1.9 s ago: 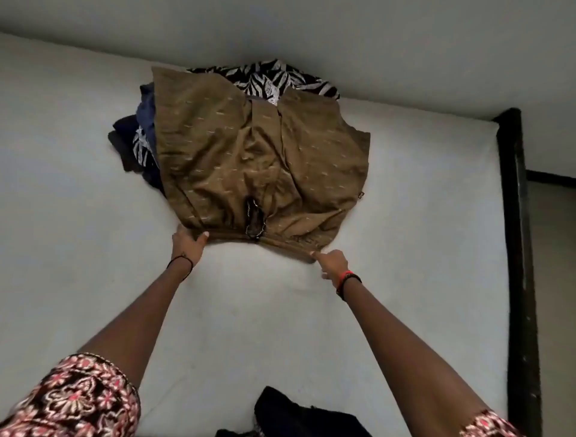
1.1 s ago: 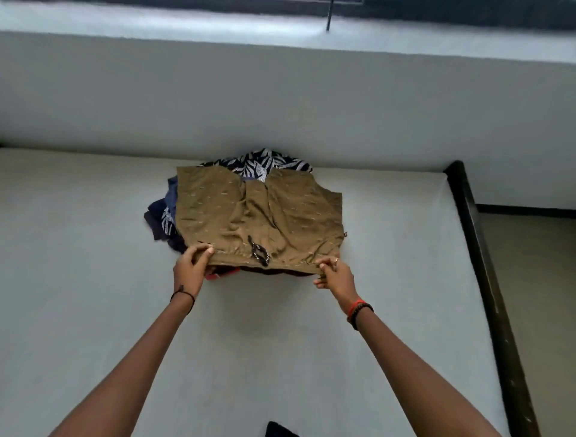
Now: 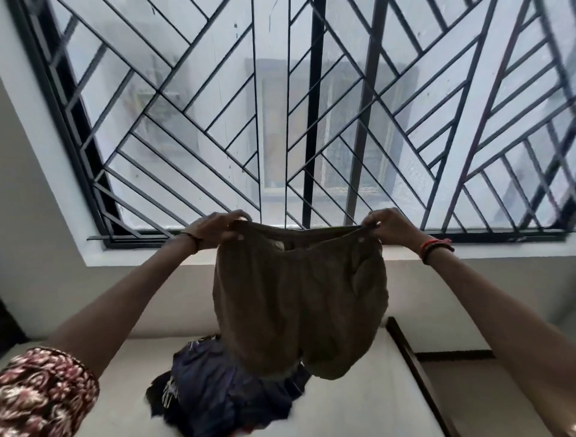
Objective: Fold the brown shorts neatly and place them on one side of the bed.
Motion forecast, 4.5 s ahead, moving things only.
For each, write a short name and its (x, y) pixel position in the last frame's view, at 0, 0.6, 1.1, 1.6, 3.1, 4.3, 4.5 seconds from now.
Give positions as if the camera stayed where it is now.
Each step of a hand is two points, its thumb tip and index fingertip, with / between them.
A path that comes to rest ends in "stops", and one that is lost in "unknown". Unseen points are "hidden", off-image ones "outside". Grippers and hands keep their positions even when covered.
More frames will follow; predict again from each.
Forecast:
brown shorts: (301, 297) (319, 291) (341, 286) (330, 278) (316, 366) (363, 339) (353, 370)
left hand: (241, 236)/(248, 221) (261, 210)/(267, 210) (286, 211)/(281, 196) (283, 192)/(273, 199) (313, 315)/(316, 298) (352, 325)/(354, 320) (324, 408)/(342, 392)
right hand: (365, 240)/(363, 233) (398, 230)/(385, 226) (404, 215)/(398, 201) (399, 218)/(392, 213) (341, 294)/(335, 298) (385, 345)/(376, 334) (372, 426)/(367, 403)

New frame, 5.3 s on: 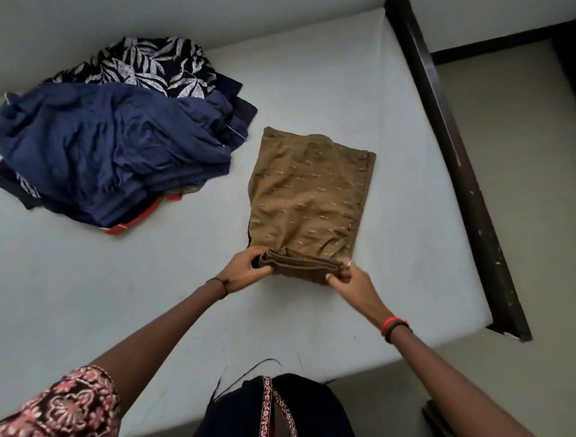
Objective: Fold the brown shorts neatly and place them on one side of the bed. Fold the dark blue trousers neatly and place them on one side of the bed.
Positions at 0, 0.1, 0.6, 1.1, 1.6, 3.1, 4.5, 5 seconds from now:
brown shorts: (309, 203) (309, 201) (310, 195) (308, 193) (297, 228) (301, 226) (435, 199) (422, 184)
left hand: (274, 268)/(276, 253) (277, 251)/(276, 244) (278, 211)/(263, 205) (262, 231)/(282, 217) (254, 260)/(269, 256) (272, 224)/(270, 226) (394, 163)/(390, 165) (286, 172)/(292, 177)
right hand: (326, 277)/(329, 266) (330, 256)/(332, 245) (329, 218)/(337, 207) (332, 257)/(324, 221) (330, 282)/(320, 268) (326, 225)/(338, 228) (457, 231)/(466, 230) (371, 190)/(371, 180)

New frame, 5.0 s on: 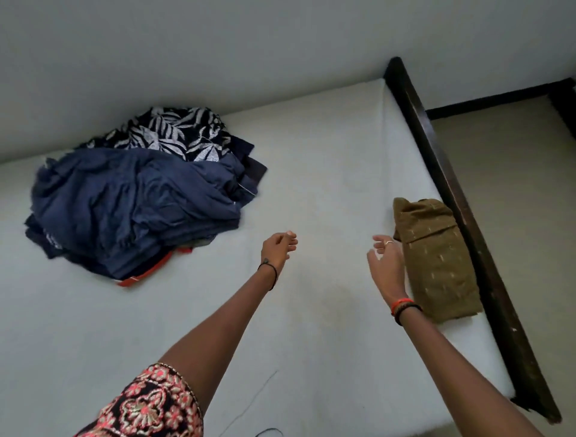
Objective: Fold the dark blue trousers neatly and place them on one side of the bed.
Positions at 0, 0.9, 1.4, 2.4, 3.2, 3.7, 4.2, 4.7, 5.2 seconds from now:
dark blue trousers: (135, 207) (164, 194) (147, 190) hidden hidden hidden outside outside outside
left hand: (289, 233)/(295, 237) (106, 267)/(109, 266) (79, 277)/(91, 256) unknown
right hand: (373, 251)/(372, 241) (222, 223)/(227, 218) (194, 164)/(174, 165) unknown

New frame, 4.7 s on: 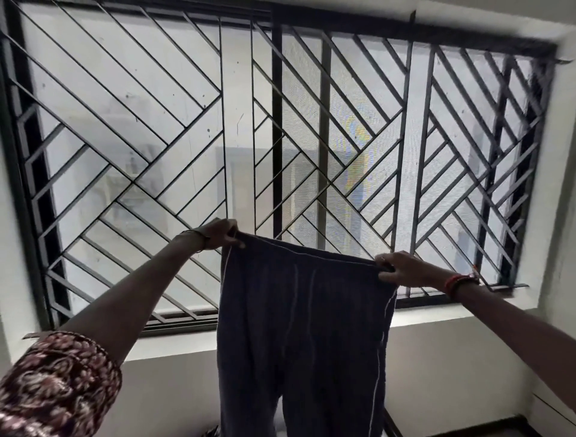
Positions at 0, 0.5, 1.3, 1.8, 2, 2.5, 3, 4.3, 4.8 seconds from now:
dark blue trousers: (304, 347) (314, 342) (321, 345) (308, 376) (306, 384) (317, 396) (329, 428) outside (342, 372)
left hand: (244, 246)/(234, 238) (240, 245)/(235, 230) (242, 236)/(251, 237) (284, 289)/(282, 286) (312, 302)/(309, 297) (308, 312)/(305, 293) (312, 369)/(316, 331) (314, 375)/(321, 374) (327, 324)/(331, 319)
right hand: (379, 277)/(391, 270) (385, 241)/(386, 235) (389, 247)/(379, 244) (332, 294)/(332, 297) (315, 291)/(309, 292) (319, 314)/(312, 308) (344, 330)/(341, 337) (373, 379)/(372, 373) (368, 333)/(371, 332)

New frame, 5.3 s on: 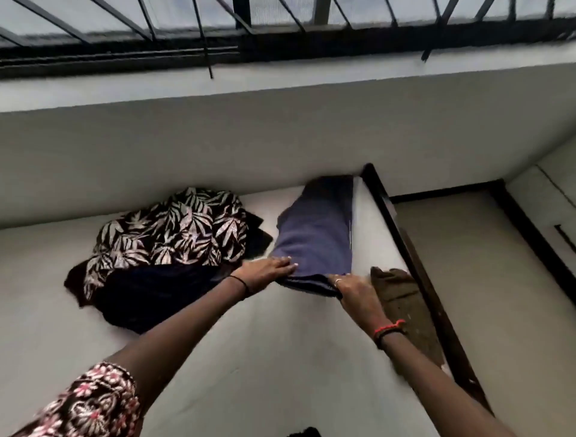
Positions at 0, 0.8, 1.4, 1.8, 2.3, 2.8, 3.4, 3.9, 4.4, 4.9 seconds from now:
dark blue trousers: (317, 236) (298, 321) (306, 299) (307, 299) (309, 293) (303, 325) (302, 331) (302, 327) stops
left hand: (274, 266)/(293, 258) (247, 412)/(257, 395) (274, 320)/(270, 326) (264, 332)/(251, 317) (264, 344)/(285, 328) (260, 390)/(282, 363) (268, 332)/(270, 320) (256, 327)/(257, 335) (260, 308)/(258, 311) (262, 367)/(279, 339)
right hand: (341, 289)/(328, 277) outside/(298, 412) (319, 329)/(321, 329) (322, 341)/(339, 323) (321, 369)/(318, 334) (323, 412)/(319, 368) (332, 359)/(329, 359) (332, 347)/(335, 346) (345, 336)/(348, 337) (319, 393)/(327, 346)

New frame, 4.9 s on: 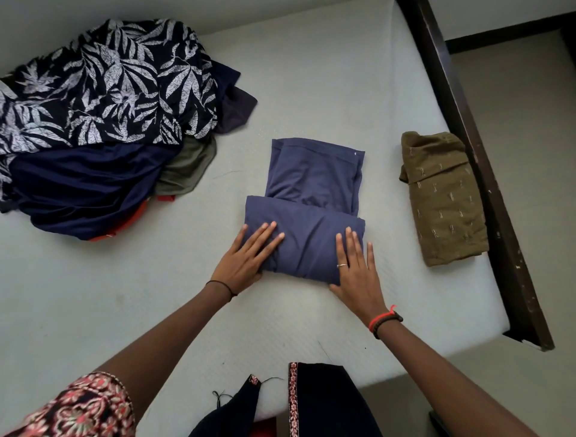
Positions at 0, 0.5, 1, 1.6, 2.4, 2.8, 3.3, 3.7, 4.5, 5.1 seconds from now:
dark blue trousers: (309, 214) (305, 233) (307, 230) (306, 216) (308, 213) (308, 215) (306, 215) (305, 215) (312, 220) (383, 203)
left hand: (257, 266)/(276, 234) (241, 269)/(272, 239) (256, 210)/(253, 209) (251, 171)/(249, 185) (250, 231)/(251, 227) (256, 224)/(259, 232) (246, 222)/(243, 225) (235, 238)/(249, 255) (300, 209)/(292, 203) (372, 207)/(349, 197)
right hand: (329, 289)/(340, 238) (365, 282)/(347, 248) (376, 228)/(361, 229) (358, 191)/(363, 203) (358, 240)/(354, 246) (351, 245)/(352, 243) (350, 251)/(355, 252) (382, 198)/(391, 200) (341, 230)/(344, 233) (404, 231)/(406, 230)

